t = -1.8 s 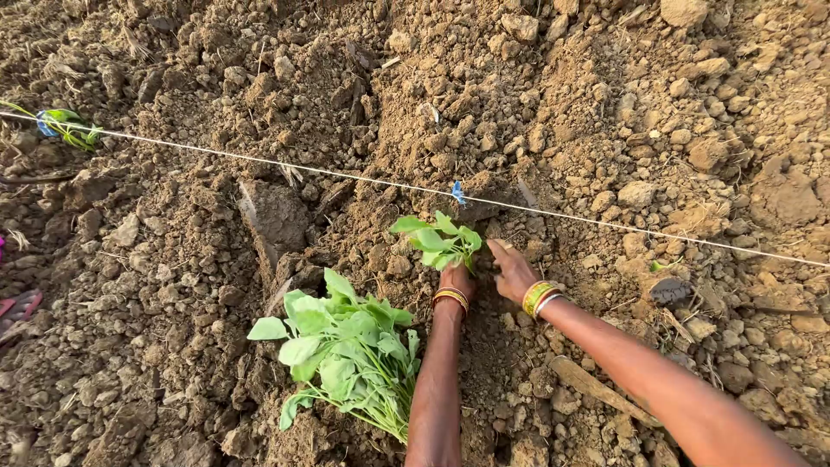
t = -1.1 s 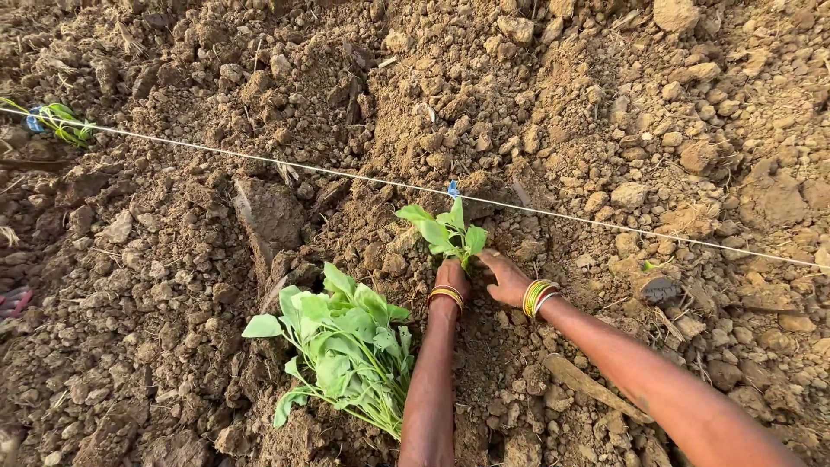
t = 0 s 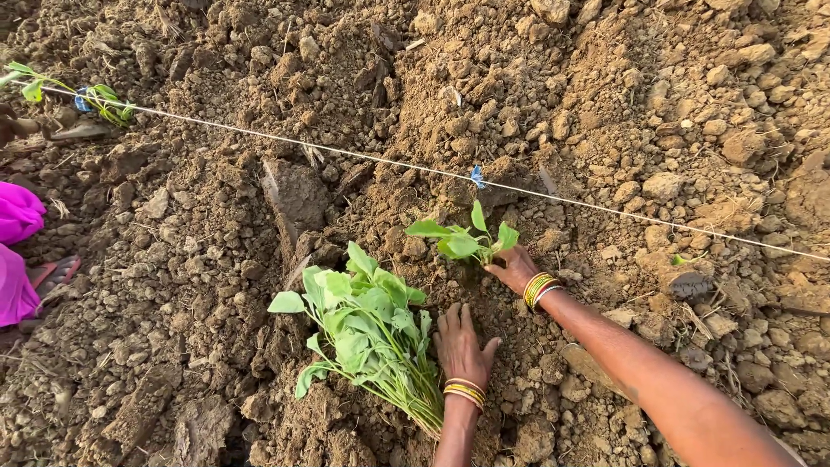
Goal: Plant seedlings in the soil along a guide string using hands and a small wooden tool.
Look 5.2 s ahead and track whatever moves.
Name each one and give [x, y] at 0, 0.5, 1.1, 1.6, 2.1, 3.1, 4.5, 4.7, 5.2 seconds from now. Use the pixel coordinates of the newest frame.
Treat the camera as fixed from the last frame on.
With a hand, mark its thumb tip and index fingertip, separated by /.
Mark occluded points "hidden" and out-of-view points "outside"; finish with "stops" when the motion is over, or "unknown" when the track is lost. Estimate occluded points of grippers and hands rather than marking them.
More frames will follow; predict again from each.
single green seedling: [469, 241] [495, 227] [499, 224] [502, 233] [505, 231] [503, 227] [470, 236] [468, 232] [477, 238]
left hand: [497, 341]/[464, 304] [483, 286]/[482, 263] [464, 251]/[452, 209] [461, 262]/[458, 220] [462, 272]/[467, 243] [474, 276]/[475, 235] [503, 262]/[485, 245] [493, 274]/[479, 249] [487, 288]/[485, 275]
right hand: [486, 269]/[492, 262] [487, 269]/[492, 263] [491, 262]/[492, 243] [494, 263]/[494, 248] [494, 271]/[493, 260] [503, 268]/[496, 255] [532, 278]/[531, 242] [522, 282]/[511, 250] [504, 284]/[501, 258]

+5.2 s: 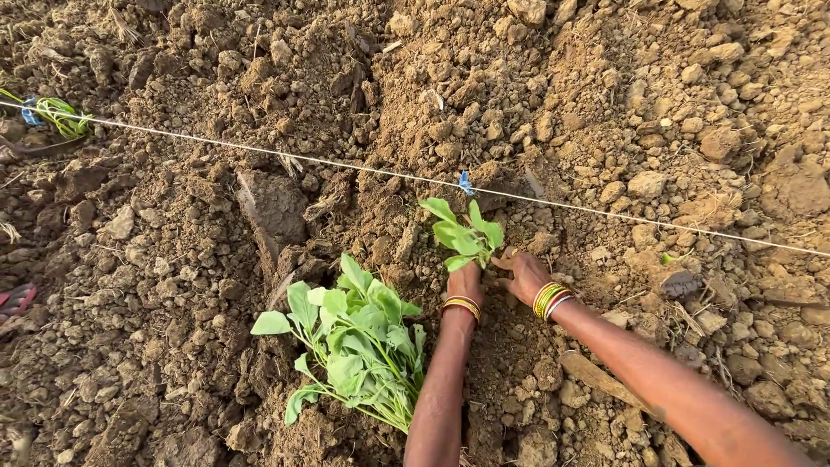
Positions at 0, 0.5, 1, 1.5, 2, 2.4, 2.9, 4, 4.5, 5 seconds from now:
single green seedling: [467, 237] [479, 286] stops
wooden-handled hand trowel: [611, 385] [611, 385] [611, 385] [611, 385] [695, 426] [638, 348] [577, 290] [546, 302] [551, 296] [633, 426]
left hand: [477, 286]/[475, 274] [486, 306]/[471, 276] [468, 290]/[461, 269] [503, 336]/[475, 298] [497, 331]/[486, 311] [498, 332]/[486, 315] [500, 335]/[483, 317] [493, 334]/[465, 302] [491, 329]/[464, 287] [473, 339]/[450, 308]
right hand: [495, 282]/[491, 256] [509, 297]/[509, 269] [510, 310]/[503, 282] [684, 425]/[656, 373] [688, 461]/[672, 389] [642, 394]/[629, 316] [583, 339]/[576, 283] [573, 347]/[546, 301] [589, 331]/[547, 293] [655, 414]/[614, 374]

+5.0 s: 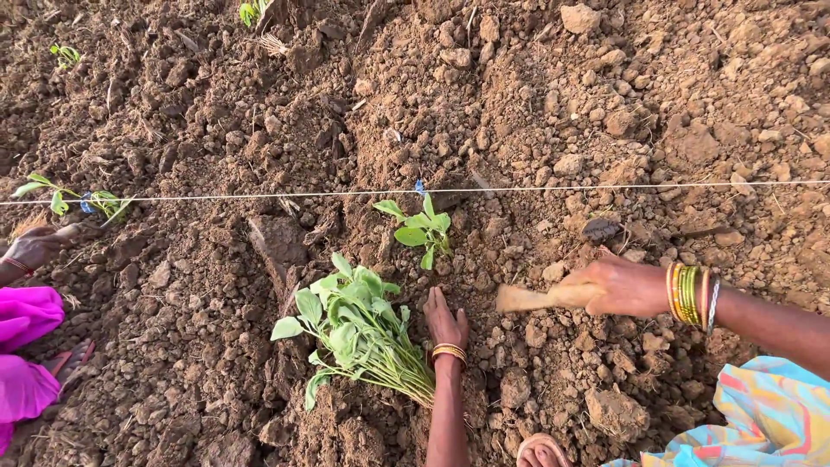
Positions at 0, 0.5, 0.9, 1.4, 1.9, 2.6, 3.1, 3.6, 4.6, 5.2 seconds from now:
bunch of green seedlings: [354, 332] [354, 332] [354, 332] [354, 332] [354, 332] [355, 320] [356, 319] [350, 324] [333, 342] [355, 328]
wooden-handled hand trowel: [547, 298] [516, 321] [502, 294] [536, 290] [512, 290] [526, 287] [626, 309] [636, 298] hidden [701, 323]
left hand: [459, 310]/[435, 287] [463, 308]/[443, 283] [444, 294]/[424, 268] [468, 300]/[452, 279] [467, 317]/[460, 302] [422, 352]/[370, 370] [418, 357]/[365, 369] [399, 359]/[395, 363] [397, 374]/[401, 372] [429, 363]/[425, 357]
right hand: [586, 307]/[550, 284] [551, 351]/[538, 315] [545, 314]/[529, 293] [576, 319]/[559, 283] [552, 326]/[542, 289] [564, 305]/[546, 276] [673, 307]/[634, 282] [695, 294]/[655, 278] unknown

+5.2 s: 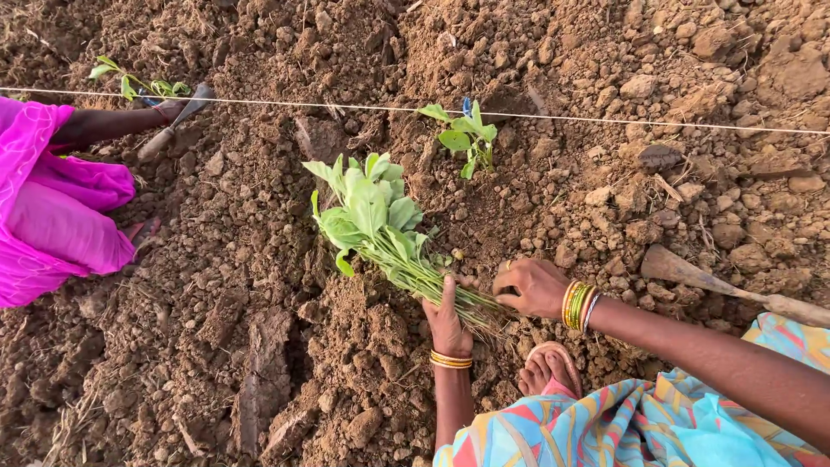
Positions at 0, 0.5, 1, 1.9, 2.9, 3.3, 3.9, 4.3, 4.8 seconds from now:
bunch of green seedlings: [386, 236] [384, 241] [394, 251] [319, 323] [401, 250] [387, 197] [574, 31] [688, 78] [796, 208]
wooden-handled hand trowel: [739, 292] [739, 292] [739, 292] [739, 292] [739, 292] [739, 292] [780, 264] outside outside
left hand: [450, 278]/[447, 274] [450, 282]/[446, 278] [447, 299]/[445, 298] [400, 332]/[382, 328] [476, 284]/[474, 286] [497, 259]/[484, 246] [629, 190]/[617, 195] [676, 206]/[655, 208] [680, 271]/[688, 238]
right hand: [498, 301]/[504, 291] [495, 306]/[498, 299] [476, 311]/[466, 308] [448, 277]/[456, 276] [531, 294]/[528, 279] [771, 278]/[799, 272] outside outside outside

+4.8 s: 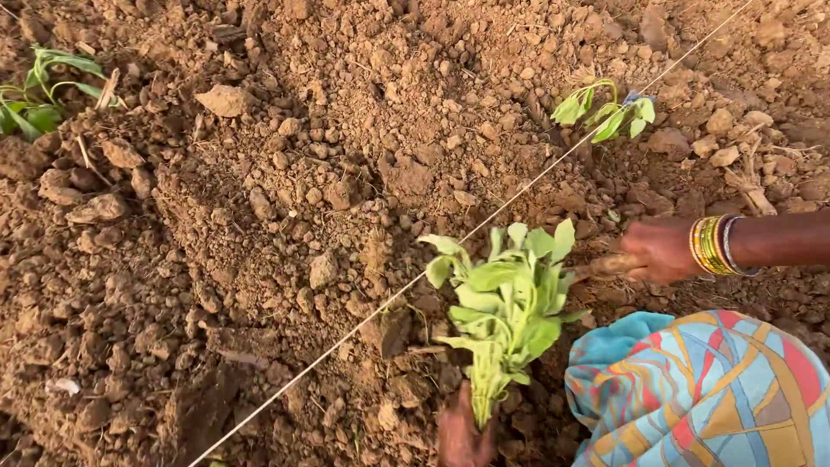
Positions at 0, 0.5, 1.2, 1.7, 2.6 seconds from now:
bunch of green seedlings: [503, 311] [519, 306] [484, 298] [470, 302] [474, 340]
wooden-handled hand trowel: [607, 267] [612, 281] [584, 294] [564, 294] [614, 318]
left hand: [491, 406]/[470, 375] [510, 403]/[487, 365] [481, 389]/[457, 357] [467, 380]/[435, 354] [442, 440]/[429, 411]
right hand: [636, 282]/[636, 256] [640, 304]/[638, 287] [618, 325]/[627, 316] [612, 315]/[615, 314] [670, 348]/[661, 323]

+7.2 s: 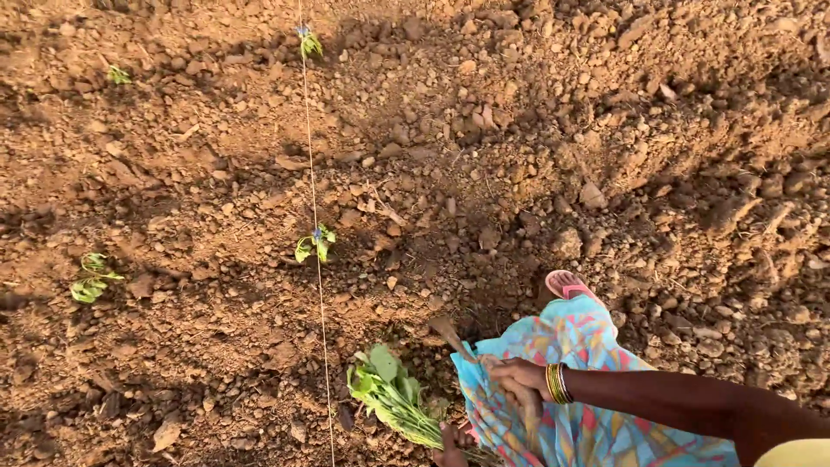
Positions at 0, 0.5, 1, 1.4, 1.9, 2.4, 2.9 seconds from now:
bunch of green seedlings: hidden hidden [465, 272] [536, 281] [602, 304] [619, 265] [667, 185]
wooden-handled hand trowel: [488, 367] [492, 299] [560, 254] [645, 283] [713, 289] [720, 252] [742, 176]
right hand: [492, 372]/[495, 381] [522, 318]/[502, 326] [571, 267]/[567, 274] [653, 293]/[645, 303] [734, 306]/[714, 312] [726, 261]/[725, 265] [761, 191]/[748, 197]

